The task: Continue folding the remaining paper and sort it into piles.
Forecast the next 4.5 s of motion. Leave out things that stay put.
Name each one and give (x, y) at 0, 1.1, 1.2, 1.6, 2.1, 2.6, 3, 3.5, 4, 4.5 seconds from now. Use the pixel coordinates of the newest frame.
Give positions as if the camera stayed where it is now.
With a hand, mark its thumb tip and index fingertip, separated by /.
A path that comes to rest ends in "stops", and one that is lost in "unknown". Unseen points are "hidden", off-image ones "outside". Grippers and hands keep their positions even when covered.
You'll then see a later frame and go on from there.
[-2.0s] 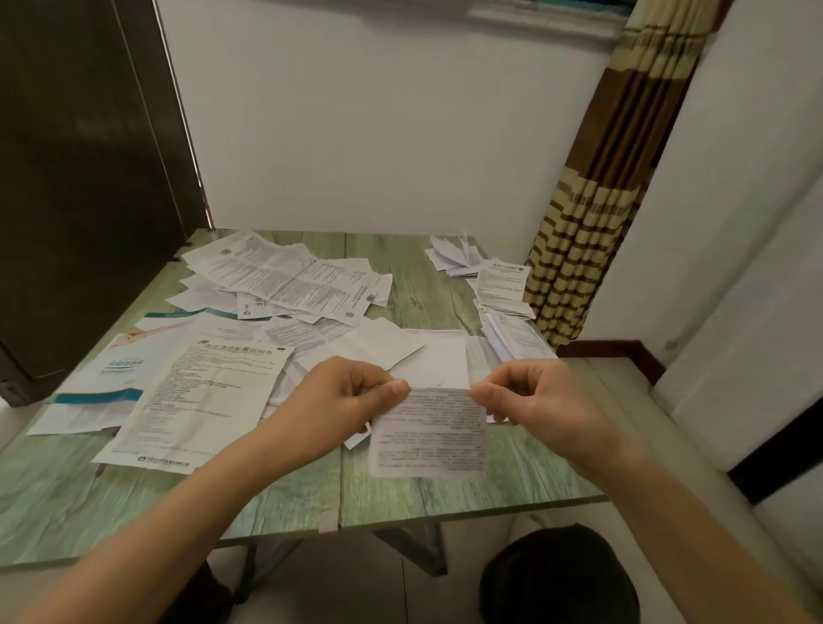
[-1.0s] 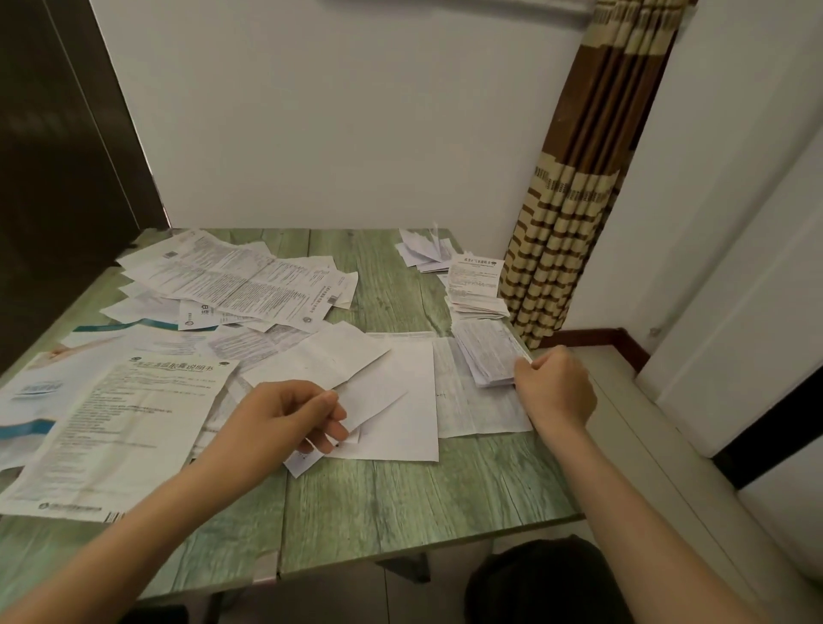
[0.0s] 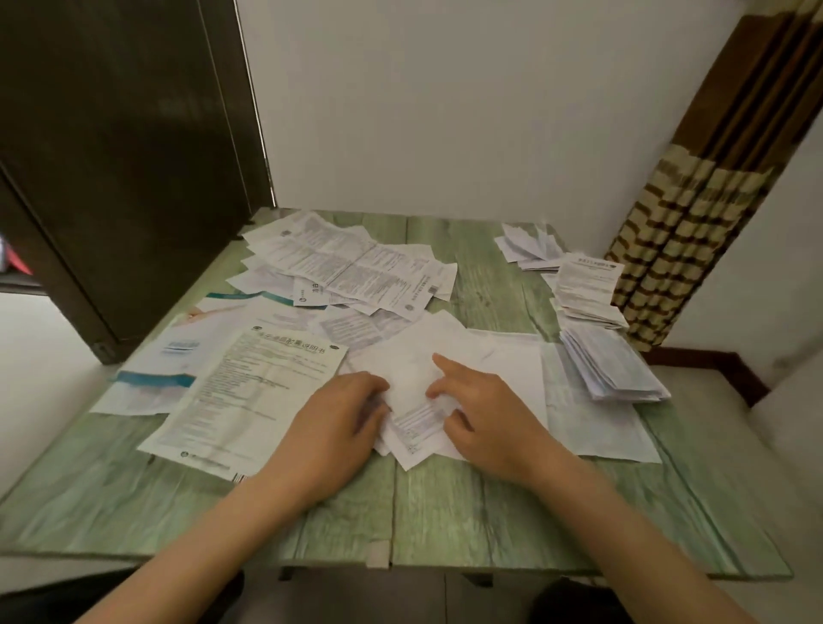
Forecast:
purple-bordered yellow leaflet with white back: (411, 363) (413, 307) (412, 321) (408, 317) (400, 341) (405, 337) (407, 335) (411, 339) (410, 343) (406, 351)
left hand: (383, 399)/(387, 375) (371, 275)/(410, 303) (386, 293)/(412, 312) (381, 310)/(397, 308) (391, 312)/(398, 322) (400, 299)/(384, 336) (396, 310)/(395, 333) (402, 313)/(402, 329) (398, 319)/(406, 324) (414, 317)/(412, 325)
right hand: (444, 405)/(421, 384) (437, 291)/(432, 288) (431, 305)/(426, 298) (423, 323)/(411, 306) (432, 333)/(406, 326) (414, 329)/(420, 320) (412, 335)/(423, 317) (419, 320)/(418, 318) (416, 322)/(420, 321) (410, 326)/(417, 333)

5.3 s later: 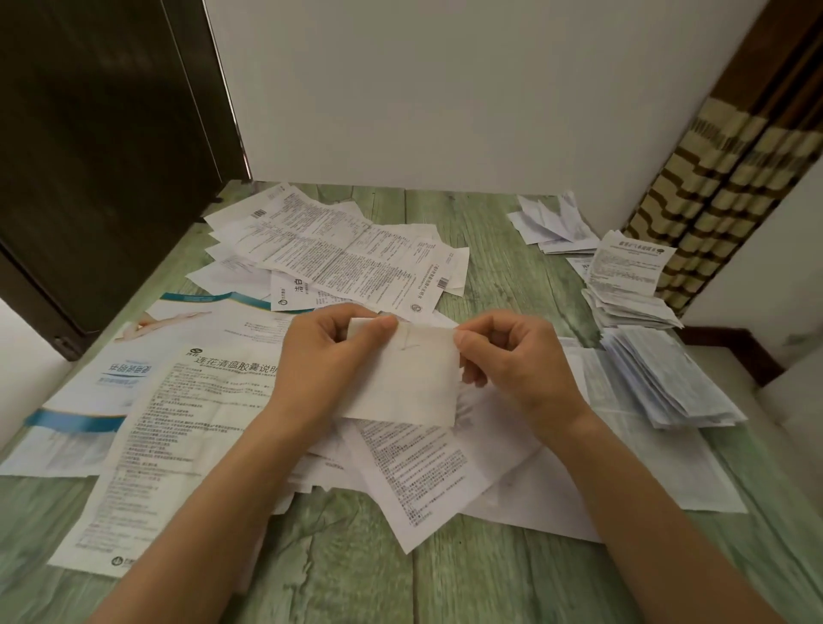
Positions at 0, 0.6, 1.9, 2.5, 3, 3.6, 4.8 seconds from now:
purple-bordered yellow leaflet with white back: (403, 374) (423, 401) (631, 300) (661, 369) (672, 379) stops
white leaflet with round blue logo: (424, 466) (424, 466) (424, 466) (424, 466) (424, 466) (424, 466) (479, 495)
left hand: (401, 315)/(398, 336) (417, 346)/(422, 355) (496, 322)/(506, 321) (678, 396)/(672, 381) (678, 392)/(665, 358) (452, 402)/(451, 347) (336, 441)/(317, 369)
right hand: (452, 340)/(449, 347) (426, 352)/(436, 361) (673, 308)/(695, 298) (691, 396)/(681, 386) (719, 412)/(725, 405) (554, 457)/(541, 400) (504, 433)/(481, 440)

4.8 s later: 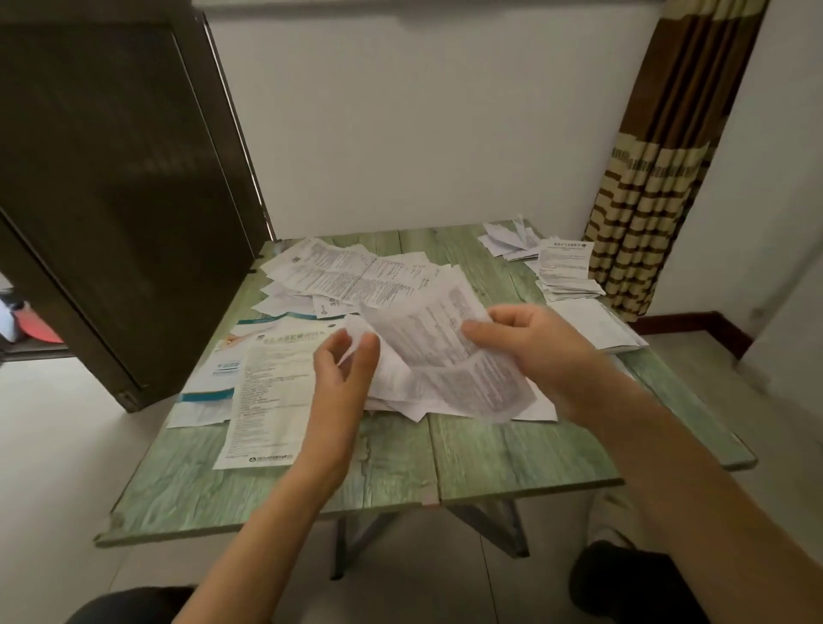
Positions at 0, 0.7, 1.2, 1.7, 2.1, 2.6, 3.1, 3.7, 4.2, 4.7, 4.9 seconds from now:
white leaflet with round blue logo: (446, 347) (429, 415) (446, 402) (450, 430) (459, 450) (437, 457) (468, 449) (489, 427) (491, 453) (475, 432) (486, 413)
left hand: (379, 332)/(360, 327) (404, 388)/(416, 374) (404, 393)/(426, 395) (398, 372)/(428, 386) (432, 402)/(444, 416) (401, 400)/(414, 414) (421, 400)/(431, 418) (427, 428)/(447, 426) (474, 390)/(474, 400) (449, 366)/(456, 386) (457, 352)/(465, 368)
right hand: (458, 326)/(451, 338) (443, 379)/(446, 377) (467, 381)/(457, 371) (480, 416)/(477, 424) (460, 385)/(449, 387) (459, 416)/(465, 423) (428, 391)/(431, 396) (482, 364)/(482, 371) (474, 383)/(472, 391) (494, 398)/(498, 405) (532, 400)/(535, 402)

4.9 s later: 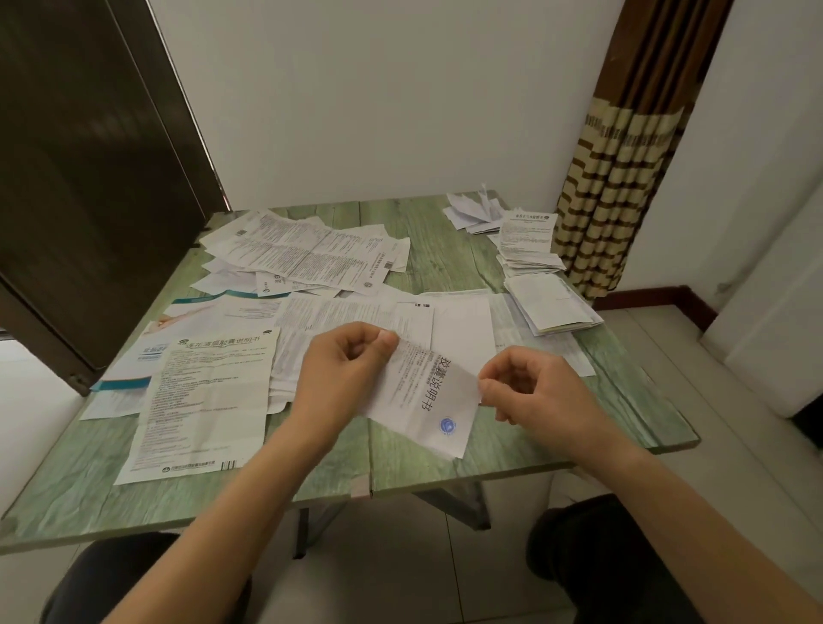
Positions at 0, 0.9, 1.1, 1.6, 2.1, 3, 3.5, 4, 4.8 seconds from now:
white leaflet with round blue logo: (423, 398) (545, 297) stops
cream leaflet with black print: (202, 404) (202, 404) (202, 404) (202, 404) (190, 401) (278, 308) (293, 305) (301, 326) (305, 312)
left hand: (393, 333)/(400, 350) (348, 354)/(369, 348) (296, 361)/(304, 345) (279, 416)/(246, 361) (257, 414)/(235, 366) (253, 306)/(263, 301) (258, 282)/(259, 290) (250, 307)/(266, 292) (293, 315)/(301, 320)
right hand: (474, 383)/(475, 386) (588, 306)/(590, 299) (536, 312)/(530, 305) (331, 380)/(322, 342) (294, 381)/(273, 368) (315, 313)/(329, 297) (328, 310)/(319, 294) (340, 315)/(319, 305) (324, 299)/(327, 302)

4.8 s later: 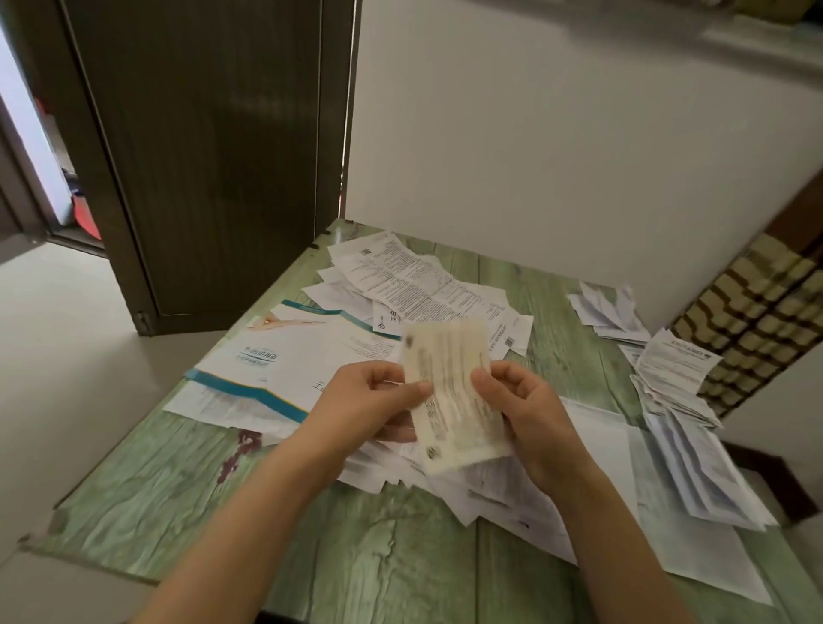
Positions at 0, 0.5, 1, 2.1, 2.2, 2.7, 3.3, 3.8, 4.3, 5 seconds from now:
cream leaflet with black print: (453, 394) (442, 387) (441, 411) (446, 433) (447, 434) (448, 433) (414, 418) (587, 362) (705, 458) (718, 457)
left hand: (431, 386)/(432, 392) (416, 372)/(420, 371) (415, 355)/(429, 390) (435, 390)/(445, 403) (430, 391)/(443, 406) (438, 385)/(440, 388) (402, 369)/(408, 382) (425, 383)/(431, 390) (461, 397)/(473, 408) (450, 396)/(470, 396)
right hand: (470, 381)/(464, 380) (463, 383)/(456, 376) (464, 402)/(448, 407) (444, 398)/(446, 402) (440, 399)/(447, 403) (451, 398)/(449, 403) (475, 385)/(470, 379) (620, 384)/(612, 371) (720, 489)/(717, 489) (735, 447)/(728, 434)

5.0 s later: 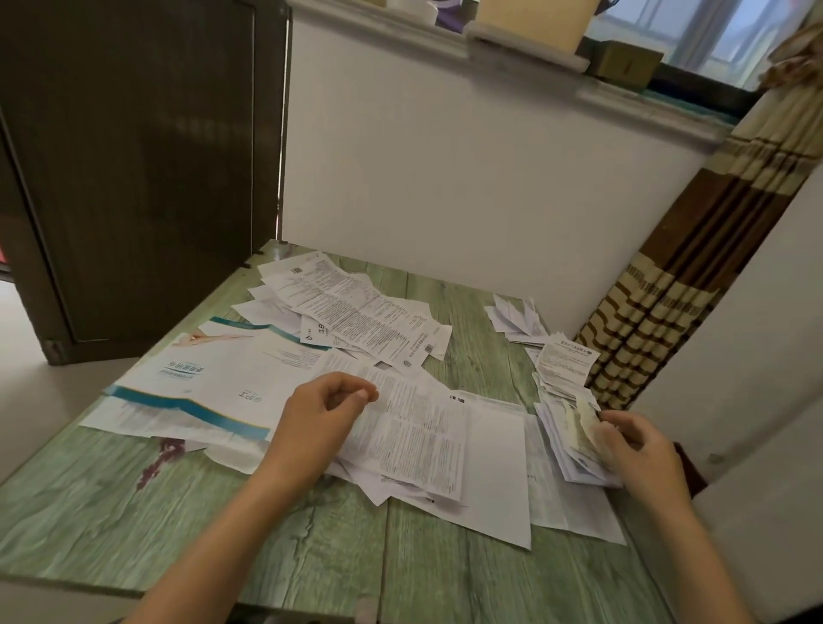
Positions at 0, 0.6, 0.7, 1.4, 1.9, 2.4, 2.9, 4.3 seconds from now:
white two-column leaflet with black corner marks: (403, 430) (403, 430) (403, 430) (356, 392) (347, 372) (342, 416) (332, 442) (344, 420)
left hand: (363, 393)/(379, 391) (394, 441)/(370, 369) (402, 463)/(379, 376) (372, 429)/(388, 411) (331, 359)/(355, 366) (317, 381)/(341, 370) (329, 398)/(335, 400) (334, 397)/(334, 410)
right hand: (597, 422)/(594, 412) (394, 402)/(391, 372) (389, 393)/(387, 369) (449, 369)/(439, 361) (409, 366)/(397, 364) (400, 394)/(396, 390) (429, 381)/(403, 371) (405, 384)/(398, 385)

